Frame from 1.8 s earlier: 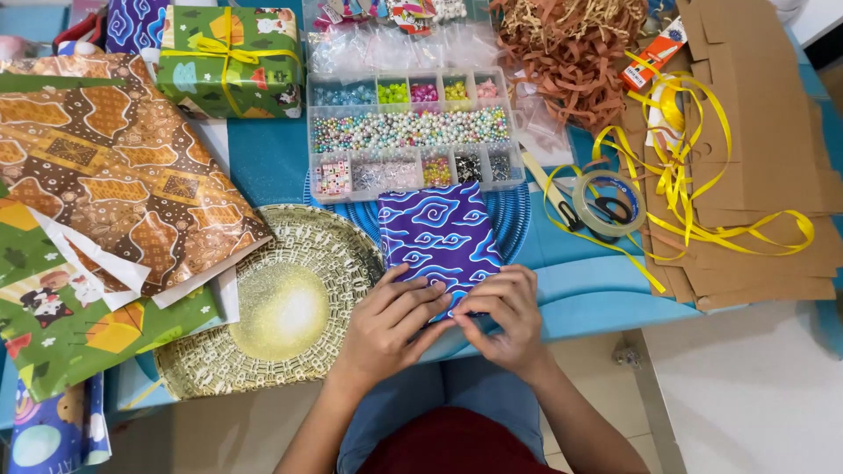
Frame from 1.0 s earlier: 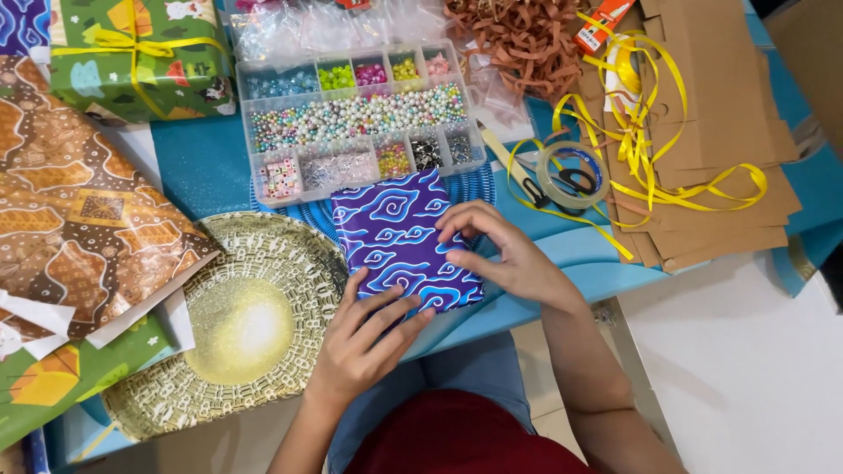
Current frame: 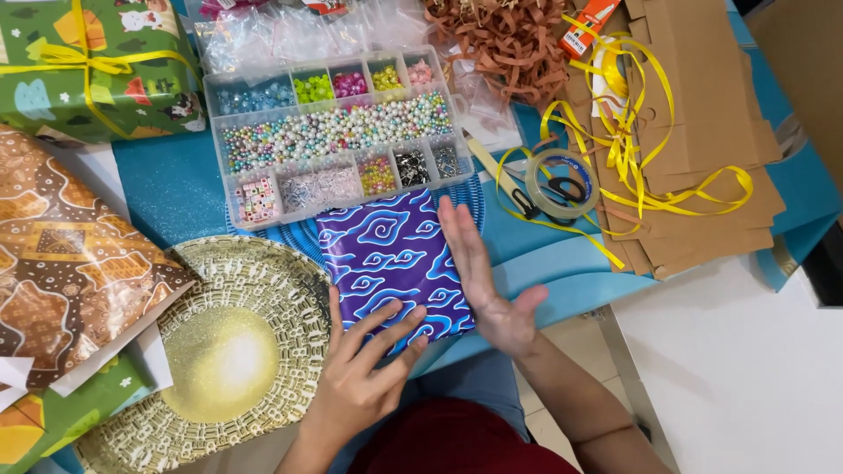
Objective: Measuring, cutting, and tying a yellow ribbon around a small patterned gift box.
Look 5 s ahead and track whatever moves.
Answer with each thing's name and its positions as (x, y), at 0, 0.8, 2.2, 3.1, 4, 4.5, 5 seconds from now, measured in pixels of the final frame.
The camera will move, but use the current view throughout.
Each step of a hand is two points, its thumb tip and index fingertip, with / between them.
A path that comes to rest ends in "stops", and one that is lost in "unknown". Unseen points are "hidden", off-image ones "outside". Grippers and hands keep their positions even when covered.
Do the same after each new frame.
purple and blue patterned gift box: (395, 270) (380, 270) (370, 268) stops
roll of clear tape: (561, 183) (561, 183) (436, 296) (438, 336) (425, 353) (429, 354) (435, 359)
black-handled scissors: (557, 184) (557, 184) (557, 184) (557, 184) (549, 182) (558, 198) (563, 310)
left hand: (415, 355)/(426, 342) (420, 357)/(426, 341) (457, 346)/(425, 240) (474, 426)/(447, 259) (462, 436)/(441, 274) (465, 436)/(448, 276) (469, 441)/(459, 280)
right hand: (539, 295)/(456, 210) (516, 239)/(510, 227) (463, 276)/(457, 248) (453, 260)/(459, 258) (554, 212)/(551, 191) (577, 225)/(573, 193) (582, 369)/(546, 303)

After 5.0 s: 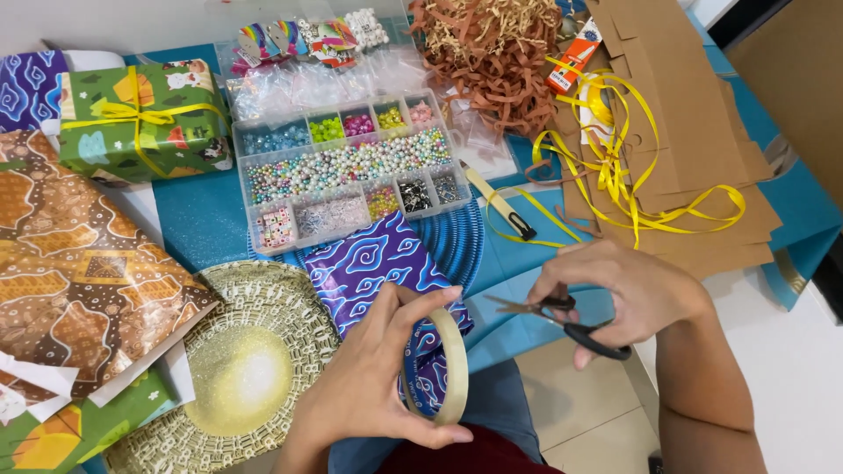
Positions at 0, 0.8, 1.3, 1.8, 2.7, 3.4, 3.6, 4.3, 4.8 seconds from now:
purple and blue patterned gift box: (379, 279) (379, 279) (379, 279) (379, 279) (379, 279) (386, 300) (384, 298) stops
roll of clear tape: (436, 366) (440, 371) (452, 340) (502, 319) (556, 207) stops
black-handled scissors: (553, 316) (519, 315) (554, 204) stops
left hand: (467, 439)/(454, 288) (470, 442)/(457, 291) (479, 419)/(394, 268) (530, 428)/(456, 274) (480, 369)/(452, 293) (416, 385)/(396, 340) (424, 364)/(408, 322) (386, 364)/(407, 324) (393, 372)/(400, 335)
right hand: (571, 370)/(537, 310) (533, 319)/(501, 316) (559, 219)/(543, 187) (498, 282)/(478, 269) (457, 302)/(450, 286) (448, 410)/(461, 428) (445, 425)/(451, 427) (428, 418)/(448, 413) (434, 393)/(433, 391)

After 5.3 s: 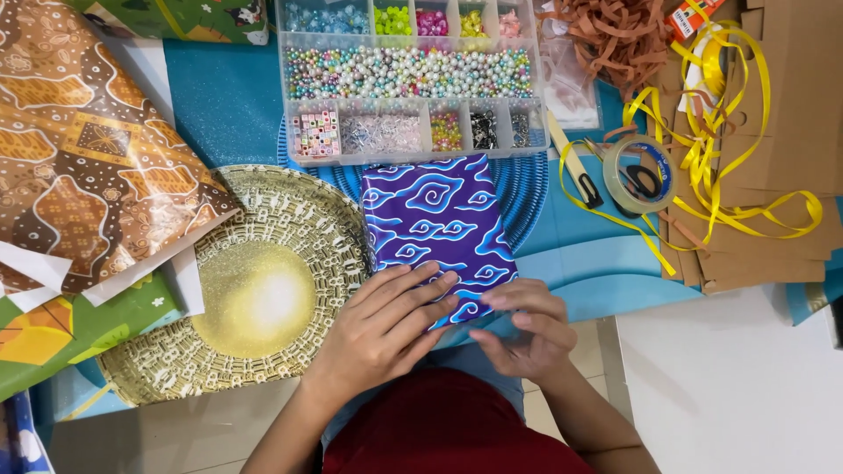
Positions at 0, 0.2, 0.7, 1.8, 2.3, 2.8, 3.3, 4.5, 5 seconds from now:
purple and blue patterned gift box: (437, 237) (439, 239) (438, 238) (437, 239) (439, 239) (436, 241) (454, 252) (458, 277) (457, 285)
left hand: (452, 325)/(458, 302) (450, 324)/(457, 300) (449, 322)/(456, 301) (453, 326)/(441, 306) (454, 325)/(440, 309) (454, 328)/(441, 305) (437, 345)/(416, 293) (367, 282)/(367, 277) (350, 261)/(378, 198)
right hand: (475, 333)/(519, 320) (502, 364)/(500, 337) (472, 335)/(482, 323) (457, 310)/(492, 249) (475, 293)/(502, 246) (450, 328)/(490, 293) (550, 342)/(556, 261) (536, 254)/(526, 208) (613, 257)/(549, 189)

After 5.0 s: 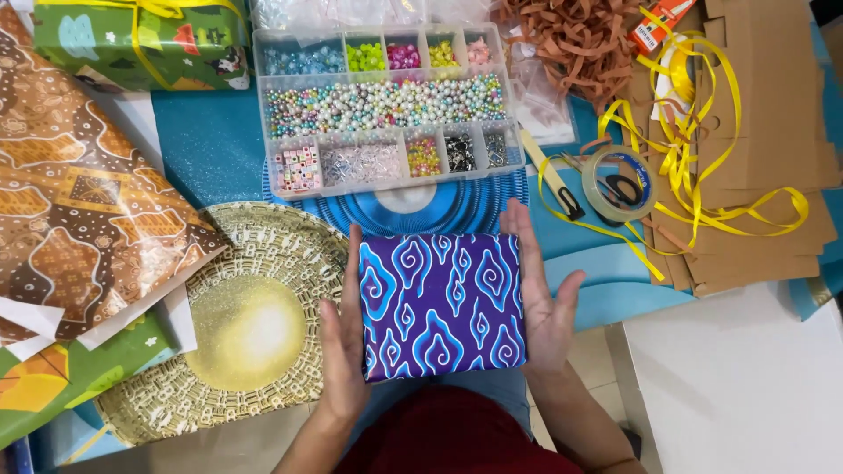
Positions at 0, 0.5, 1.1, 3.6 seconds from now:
purple and blue patterned gift box: (441, 305) (435, 304) (433, 306) (440, 285)
length of yellow ribbon: (672, 161) (672, 161) (672, 161) (709, 212)
left hand: (324, 293)/(354, 228) (329, 307)/(337, 237) (321, 292)/(331, 223) (343, 396)/(351, 356)
right hand: (581, 271)/(521, 207) (562, 260)/(507, 208) (550, 238)/(492, 190) (743, 194)/(720, 191)

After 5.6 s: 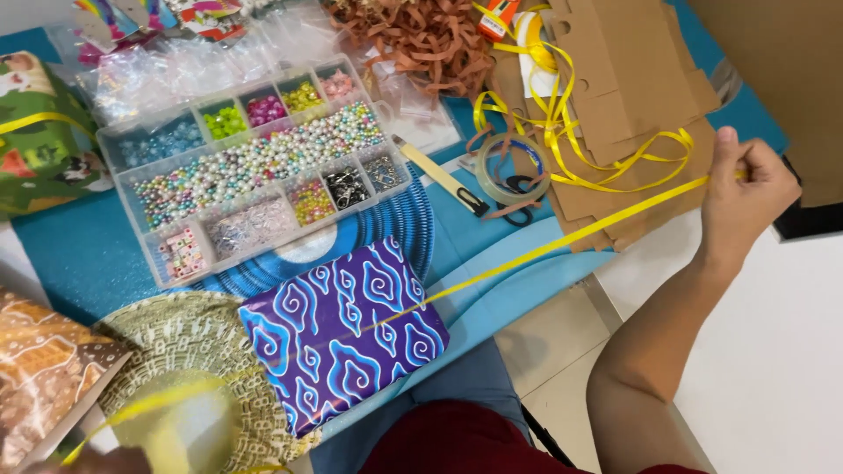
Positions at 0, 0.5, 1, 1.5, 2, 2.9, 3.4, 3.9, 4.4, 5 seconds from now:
purple and blue patterned gift box: (344, 333) (344, 333) (366, 364) (352, 328) (300, 383) (293, 377) (281, 405) stops
length of yellow ribbon: (441, 294) (337, 302) (310, 285) (262, 391) (308, 370) (360, 382) (347, 407) (334, 372) (374, 370) (375, 366)
right hand: (726, 131)/(733, 185) (458, 390)/(427, 280) (454, 383)/(394, 302) (441, 351)/(404, 273) (427, 376)/(384, 274) (448, 320)/(445, 324) (345, 369)/(350, 361) (340, 339)/(350, 332) (343, 337)/(358, 328) (347, 333)/(363, 331)

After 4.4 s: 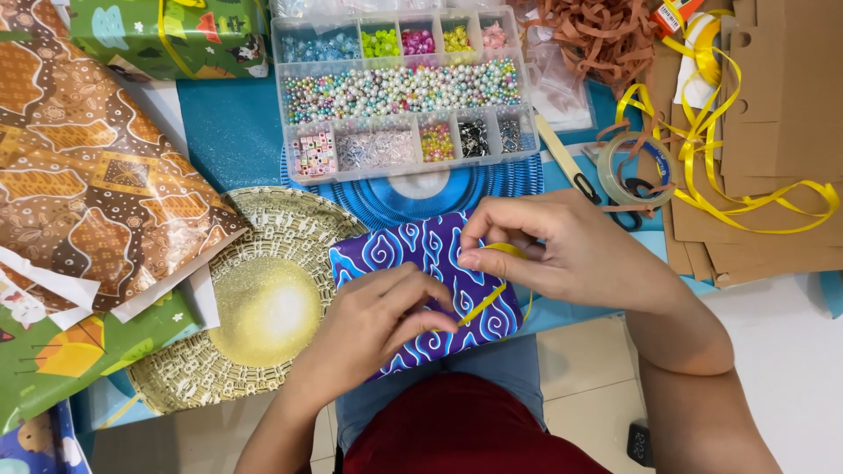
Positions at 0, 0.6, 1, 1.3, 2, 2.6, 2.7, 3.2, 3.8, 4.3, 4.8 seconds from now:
length of yellow ribbon: (479, 307) (483, 302) (478, 276) (467, 275) (446, 278) (444, 280) (445, 278) (447, 276) (461, 288) (451, 288) (460, 296)
left hand: (456, 326)/(441, 307) (444, 314)/(454, 301) (448, 300)/(453, 286) (444, 286)/(443, 279) (444, 283)/(439, 285) (441, 278)/(442, 271) (443, 282)/(442, 283) (449, 280)/(444, 276) (438, 282)/(461, 261) (441, 298)/(434, 282) (445, 297)/(447, 290)
right hand: (465, 264)/(478, 262) (474, 261)/(485, 265) (438, 284)/(445, 282) (448, 277)/(453, 274) (468, 301)/(469, 261) (461, 263)/(455, 260) (462, 257)/(452, 252) (475, 287)/(481, 277) (454, 320)/(451, 313) (455, 317)/(455, 306) (448, 323)/(449, 291)

